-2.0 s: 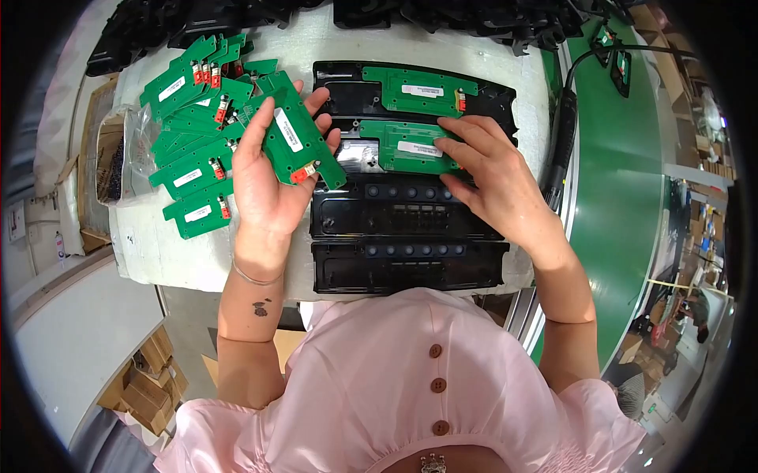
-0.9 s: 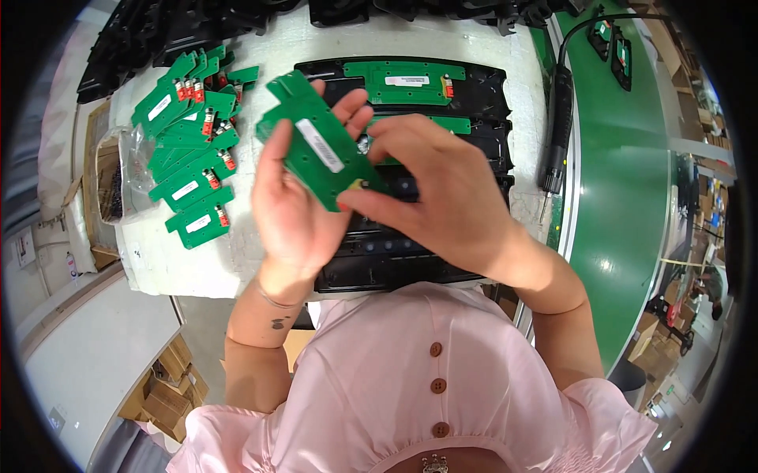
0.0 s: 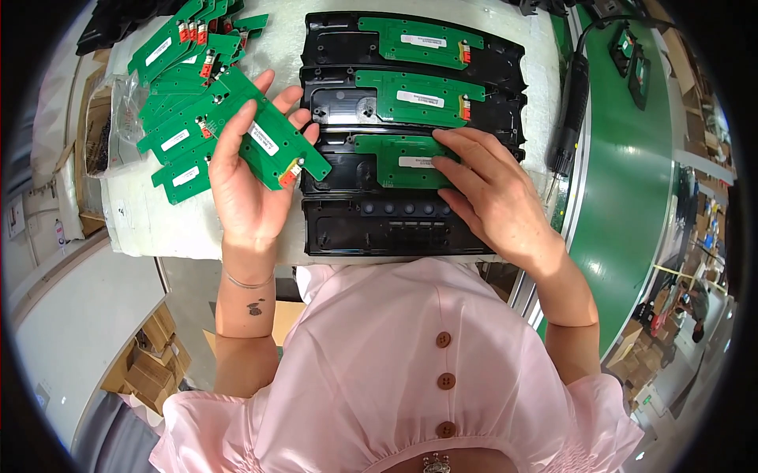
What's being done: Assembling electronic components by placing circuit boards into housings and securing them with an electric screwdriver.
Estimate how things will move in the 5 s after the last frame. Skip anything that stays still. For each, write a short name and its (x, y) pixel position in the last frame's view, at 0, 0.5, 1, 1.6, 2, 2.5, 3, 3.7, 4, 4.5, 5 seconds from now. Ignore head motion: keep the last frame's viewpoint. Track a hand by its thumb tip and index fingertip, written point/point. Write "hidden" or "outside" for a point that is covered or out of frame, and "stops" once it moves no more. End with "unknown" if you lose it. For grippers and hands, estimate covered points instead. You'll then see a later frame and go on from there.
green circuit board with white label: (265, 138) (258, 141) (368, 157) (415, 225) (451, 210) (427, 225) (412, 227) stops
black electric screwdriver: (571, 112) (571, 112) (571, 112) (571, 112) (571, 112) (571, 112) (571, 112) (571, 112) (571, 112) (571, 112) (618, 128)
left hand: (247, 108)/(273, 76) (237, 112)/(264, 78) (323, 134)/(372, 82) (337, 215)/(334, 203) (357, 237)/(358, 211) (337, 221)/(337, 205) (361, 242)/(359, 226) (149, 100)/(142, 90) (123, 90)/(125, 90) (116, 88)/(118, 102) (91, 107)/(86, 122)
right hand: (456, 194)/(447, 161) (469, 184)/(460, 162) (404, 221)/(421, 169) (456, 255)/(452, 228) (481, 247)/(486, 214) (468, 255)/(466, 226) (454, 255)/(452, 229) (542, 180)/(548, 161) (550, 155)/(556, 135) (567, 102)/(606, 88) (594, 120)/(613, 105)

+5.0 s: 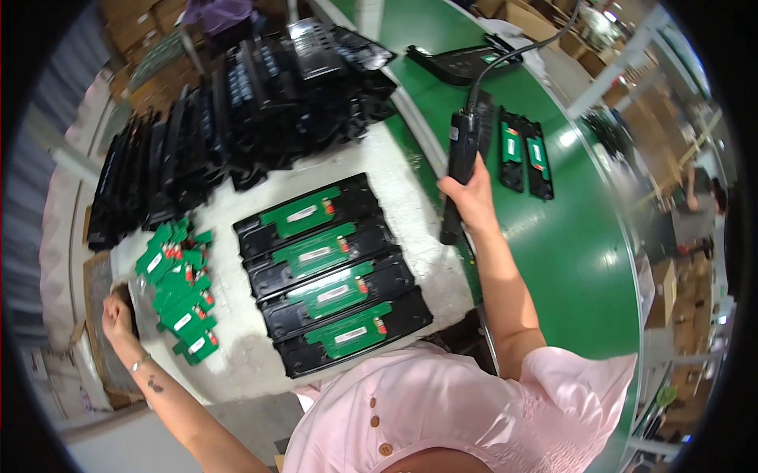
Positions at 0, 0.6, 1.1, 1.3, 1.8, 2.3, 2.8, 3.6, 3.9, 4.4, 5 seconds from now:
black electric screwdriver: (459, 168) (442, 163) (430, 156) (486, 168) (409, 240) (394, 248) (271, 183) (274, 147) (270, 143) (238, 207) (247, 213)
handful of small black screws: hidden (228, 269) (318, 269) (319, 272) (337, 276) (332, 276) (325, 270) (311, 270) (301, 265) (294, 266) (294, 268)
left hand: (105, 295)/(105, 307) (222, 242)/(237, 228) (317, 244)/(329, 245) (320, 245)/(330, 242) (334, 251)/(346, 243) (330, 250)/(345, 250) (308, 241)/(343, 241) (309, 244)/(325, 246) (301, 239)/(316, 234) (286, 241)/(297, 232) (285, 241)/(299, 235)
right hand: (440, 180)/(450, 153) (401, 186)/(418, 150) (393, 182)/(406, 153) (423, 182)/(435, 155) (489, 270)/(504, 217) (428, 298)/(456, 241) (323, 154)/(315, 127) (279, 141)/(283, 124) (278, 144)/(279, 128) (323, 208)/(283, 149) (333, 209)/(309, 155)

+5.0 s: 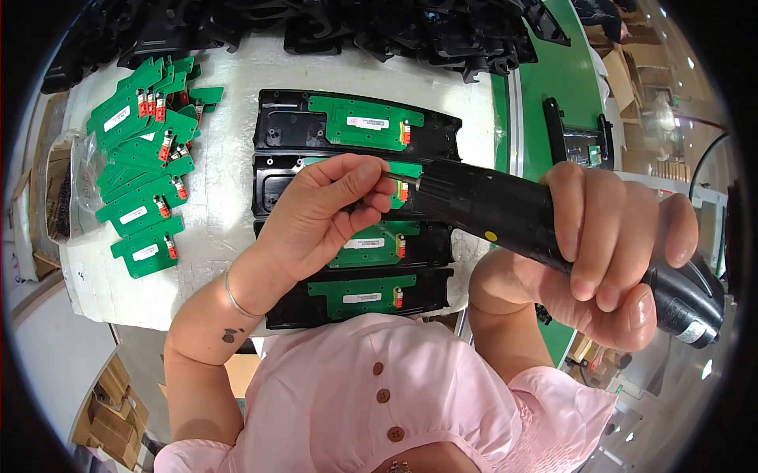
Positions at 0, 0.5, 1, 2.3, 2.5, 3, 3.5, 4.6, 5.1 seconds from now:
black electric screwdriver: (568, 234) (525, 59) (508, 46) (550, 93) (546, 86) (532, 72) (572, 229) (519, 99) (560, 203)
handful of small black screws: (353, 207) (361, 202) (365, 213) (377, 214) (378, 223) (368, 213) (363, 208) (373, 227) (361, 209)
left hand: (358, 163)/(380, 162) (364, 159)/(398, 167) (381, 178)/(392, 187) (378, 174)/(410, 185) (388, 191)/(412, 196) (387, 190)/(401, 186) (363, 170)/(384, 165) (393, 191)/(406, 196) (364, 161)/(381, 176)
right hand: (629, 310)/(677, 257) (506, 24)/(514, 7) (482, 17)/(488, 3) (545, 71)/(547, 50) (533, 62)/(535, 45) (507, 51)/(510, 47) (621, 292)/(667, 244) (483, 85)/(487, 60) (610, 247)/(650, 215)

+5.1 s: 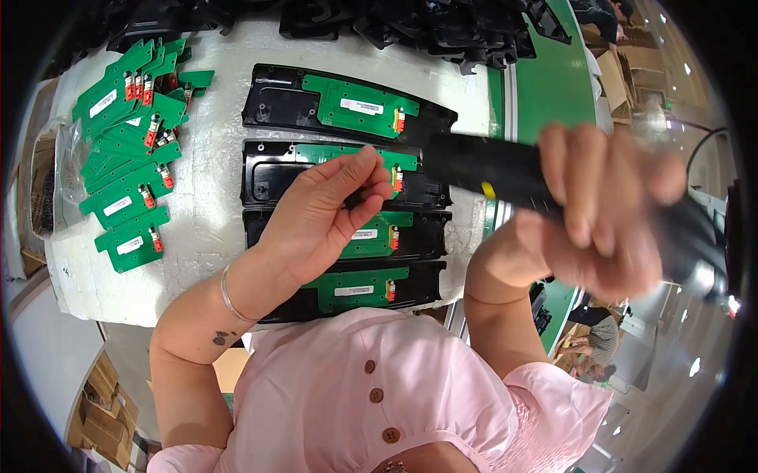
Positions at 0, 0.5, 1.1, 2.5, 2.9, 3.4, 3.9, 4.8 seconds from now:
black electric screwdriver: (568, 195) (531, 154) (494, 72) (455, 47) (447, 39) (547, 185) (479, 33) (544, 158)
handful of small black screws: (354, 199) (364, 208) (364, 217) (360, 205) (338, 194) (332, 185) (364, 204) (324, 175)
left hand: (359, 149)/(375, 164) (360, 149)/(403, 171) (399, 192)/(413, 200) (386, 171)/(404, 172) (355, 145)/(370, 145) (330, 127)/(349, 142) (376, 160)/(407, 167) (328, 122)/(348, 126)
right hand: (617, 240)/(657, 210) (505, 153)/(556, 79) (454, 58)/(460, 30) (417, 36)/(413, 1) (413, 35)/(411, 1) (622, 266)/(679, 177) (449, 11)/outside (640, 238)/(702, 157)

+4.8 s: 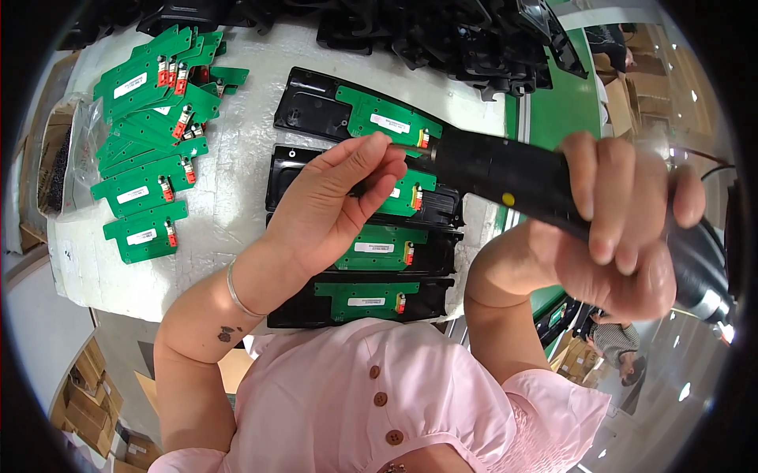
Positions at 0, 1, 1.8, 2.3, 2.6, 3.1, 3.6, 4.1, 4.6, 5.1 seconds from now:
black electric screwdriver: (574, 201) (505, 41) (578, 191) (567, 148) (468, 17) outside (595, 179) (582, 261) (531, 177) (518, 167)
handful of small black screws: (359, 188) (387, 208) (357, 189) (376, 189) (389, 212) (373, 185) (361, 183) (400, 230) (383, 276) (356, 253)
left hand: (369, 138)/(386, 144) (399, 169)/(422, 180) (369, 135)/(385, 140) (369, 130)/(415, 150) (399, 170)/(425, 175) (406, 171)/(419, 164) (370, 135)/(389, 137) (405, 179)/(434, 201) (402, 247)/(415, 255) (371, 223)/(386, 215)
right hand: (641, 268)/(694, 210) (481, 10)/outside (641, 261)/(696, 199) (618, 158)/(638, 88) outside outside (657, 240)/(702, 179) (606, 280)/(654, 241) (495, 167)/(502, 122) (460, 165)/(481, 125)

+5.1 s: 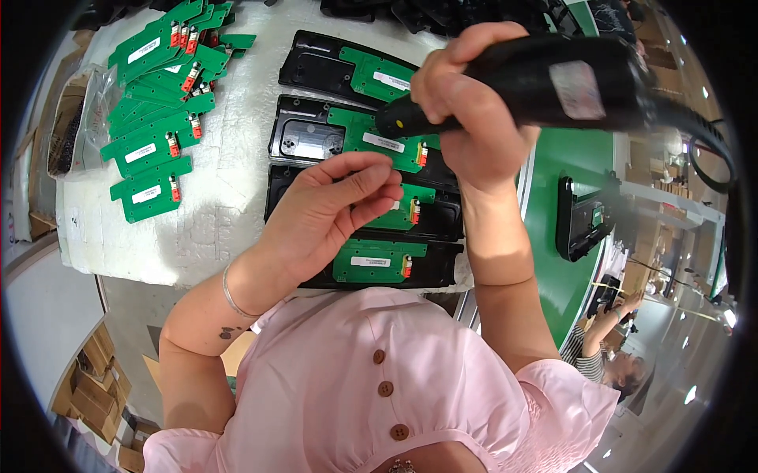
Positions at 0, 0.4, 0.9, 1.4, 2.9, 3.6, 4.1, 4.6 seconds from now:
black electric screwdriver: (515, 88) (582, 235) (538, 102) (507, 64) (495, 125) (541, 256) (474, 46) (457, 33)
handful of small black screws: (358, 201) (361, 198) (371, 209) (353, 200) (335, 232) (341, 215) hidden hidden
left hand: (373, 168)/(390, 163) (367, 152)/(388, 157) (379, 163)/(413, 167) (371, 174)/(390, 169) (354, 212)/(370, 207) (335, 172)/(360, 169) (273, 209)/(268, 276) (260, 375)/(265, 372)
right hand: (456, 88)/(472, 48) (624, 329)/(672, 285) (512, 92)/(523, 40) (461, 51)/(464, 30) (455, 123)/(457, 70) (598, 341)/(659, 289) (422, 10)/outside (360, 24)/outside

